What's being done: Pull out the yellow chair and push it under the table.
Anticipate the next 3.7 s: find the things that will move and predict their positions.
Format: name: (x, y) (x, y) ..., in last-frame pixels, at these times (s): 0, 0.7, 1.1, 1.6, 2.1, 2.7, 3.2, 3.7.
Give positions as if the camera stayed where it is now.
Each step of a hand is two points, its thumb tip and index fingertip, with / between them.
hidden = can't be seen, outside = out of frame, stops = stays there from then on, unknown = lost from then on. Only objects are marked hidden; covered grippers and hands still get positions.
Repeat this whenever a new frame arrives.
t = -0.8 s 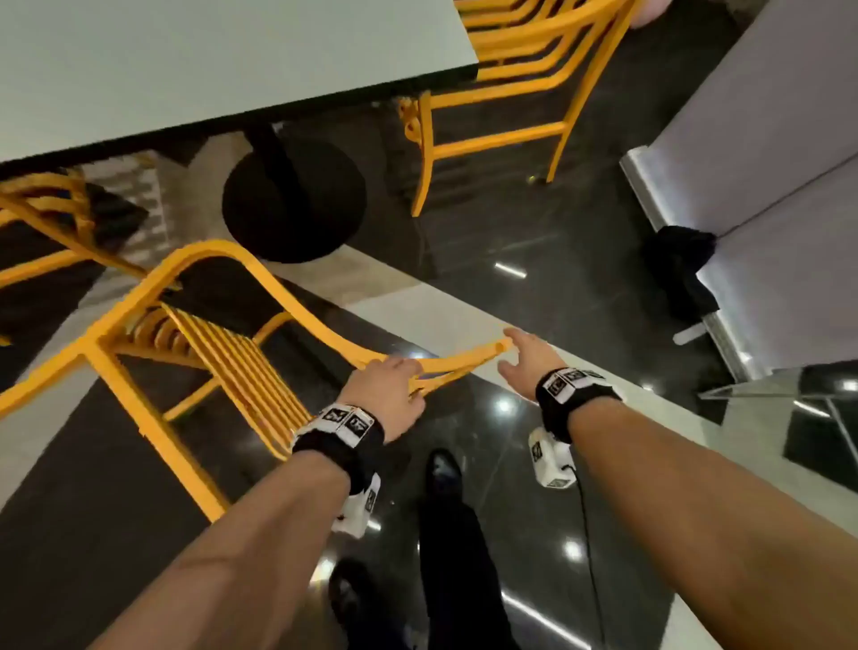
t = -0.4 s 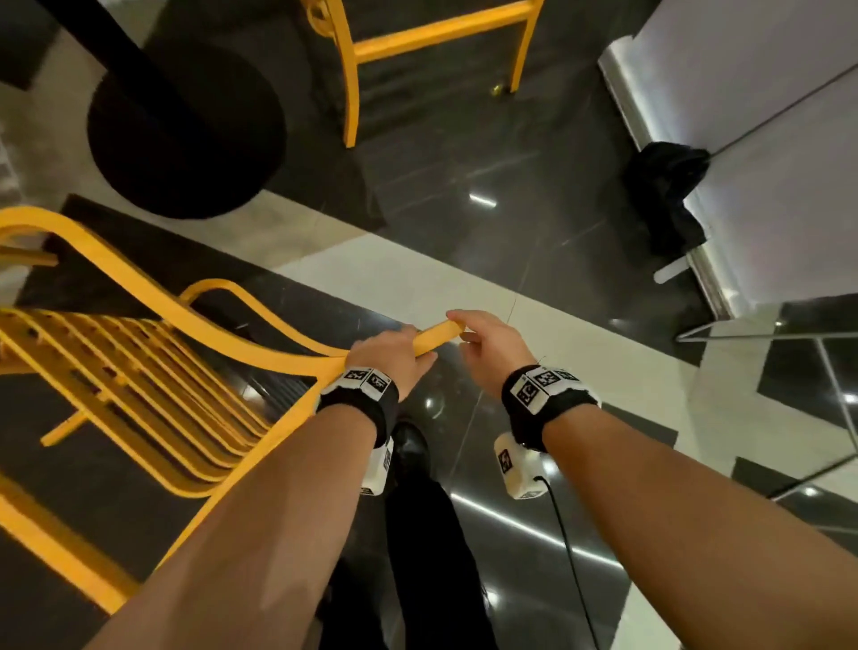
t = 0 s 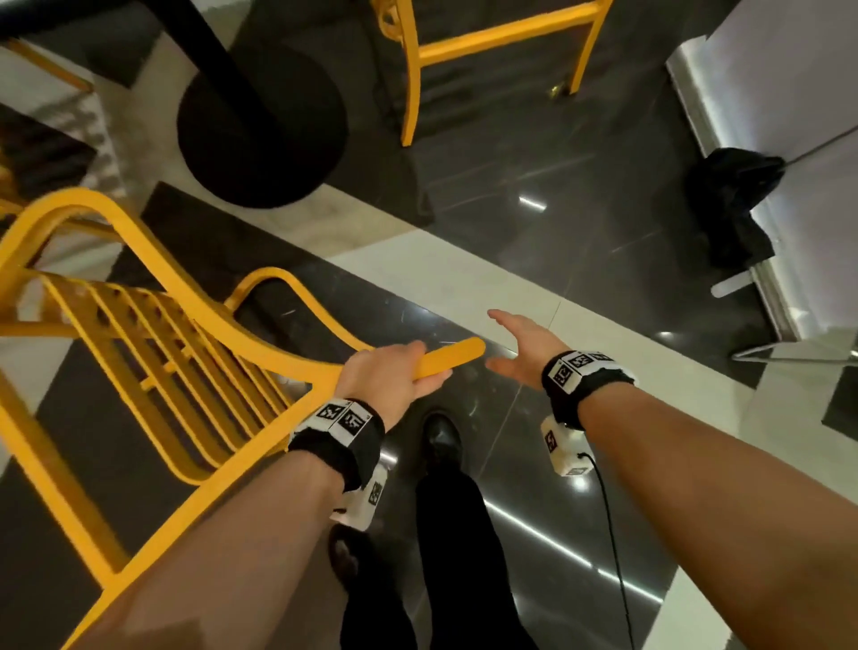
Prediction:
yellow slatted armchair: (188, 382) (136, 410) (191, 366) (71, 461) (73, 496) (230, 397) (260, 375) (242, 300)
left hand: (448, 368)/(414, 369) (249, 593)/(243, 533) unknown
right hand: (488, 363)/(492, 312) (442, 433)/(435, 442) (466, 529)/(468, 533) outside outside outside (401, 635)/(420, 560) (343, 463)/(355, 444)

